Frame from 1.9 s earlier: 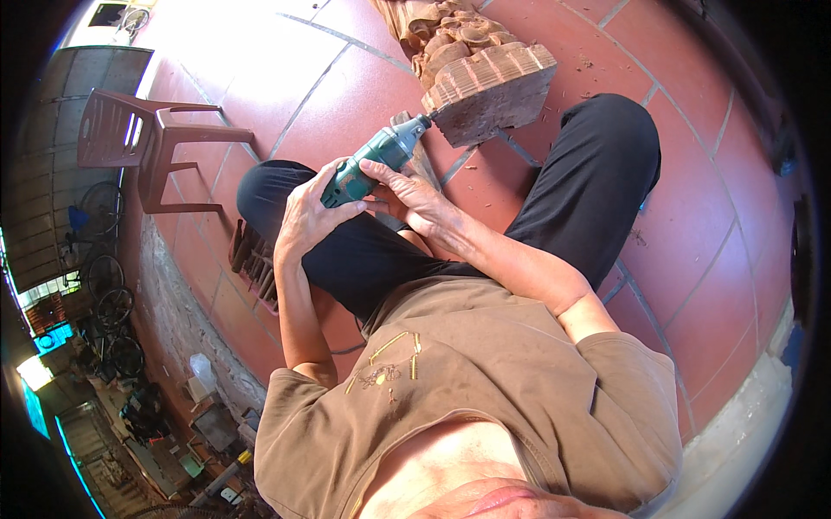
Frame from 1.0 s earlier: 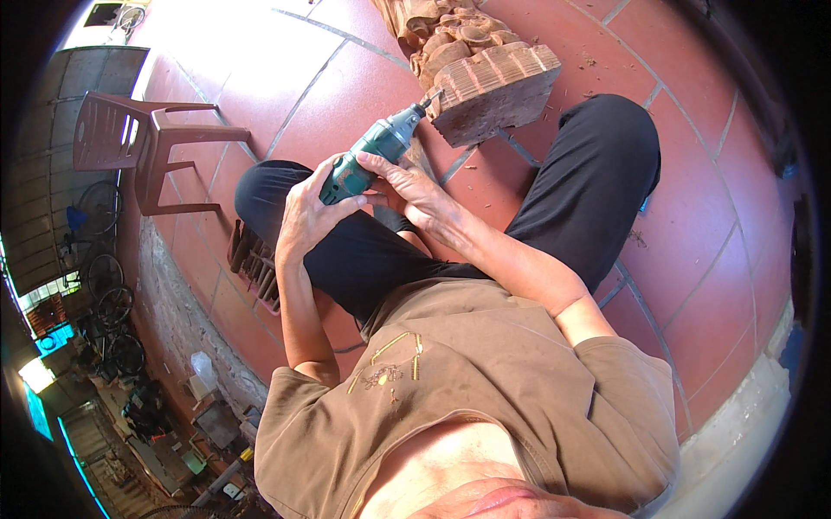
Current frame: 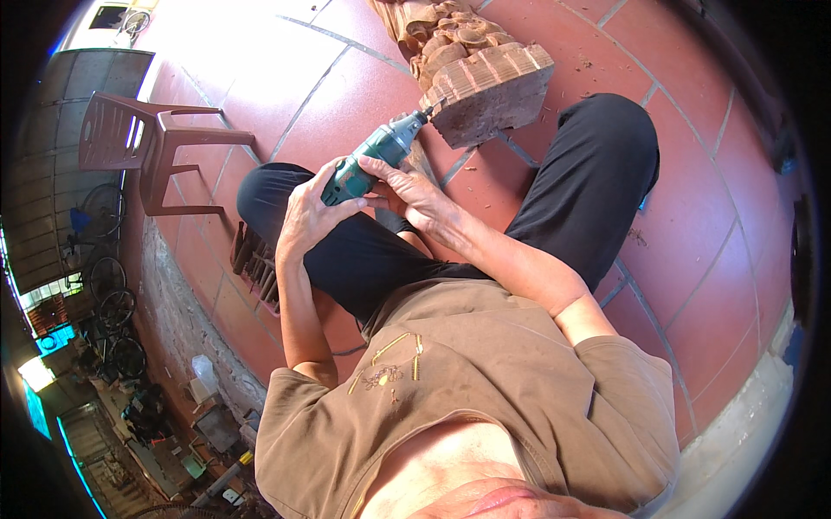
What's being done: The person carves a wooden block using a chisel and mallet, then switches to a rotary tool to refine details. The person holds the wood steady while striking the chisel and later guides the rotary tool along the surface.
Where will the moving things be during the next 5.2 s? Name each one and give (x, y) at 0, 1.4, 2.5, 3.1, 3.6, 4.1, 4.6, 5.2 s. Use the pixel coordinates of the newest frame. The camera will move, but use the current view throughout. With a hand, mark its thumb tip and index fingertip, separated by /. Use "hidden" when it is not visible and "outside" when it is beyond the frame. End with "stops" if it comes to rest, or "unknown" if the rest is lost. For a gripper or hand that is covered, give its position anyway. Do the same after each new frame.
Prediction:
left hand: (363, 203)/(348, 160) (363, 198)/(346, 157) (370, 199)/(357, 152) (370, 195)/(358, 147) stops
right hand: (363, 160)/(361, 161) (362, 153)/(359, 156) (372, 154)/(369, 152) stops

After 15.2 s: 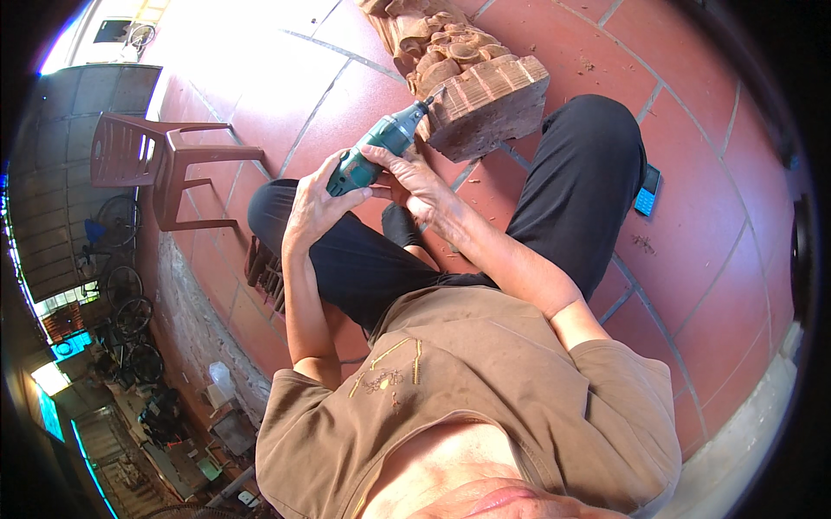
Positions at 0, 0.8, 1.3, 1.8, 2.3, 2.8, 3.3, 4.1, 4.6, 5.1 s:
green and silver rotary tool: (375, 148) (375, 146) (376, 150) (377, 154) (380, 159) (381, 167) (381, 164) (382, 167) (381, 162) (381, 160)
left hand: (369, 191)/(352, 153) (370, 190)/(352, 151) (370, 194)/(354, 154) (369, 199)/(356, 159) (371, 205)/(358, 164) (372, 212)/(359, 169) (372, 210)/(359, 167) (373, 213)/(361, 171) (371, 207)/(359, 166) (372, 205)/(358, 164)
right hand: (366, 148)/(364, 149) (365, 146)/(363, 148) (367, 151)/(365, 152) (367, 156)/(368, 154) (369, 163)/(369, 161) (370, 171)/(370, 168) (369, 171)/(371, 165) (372, 172)/(371, 169) (370, 166)/(370, 163) (371, 162)/(369, 162)

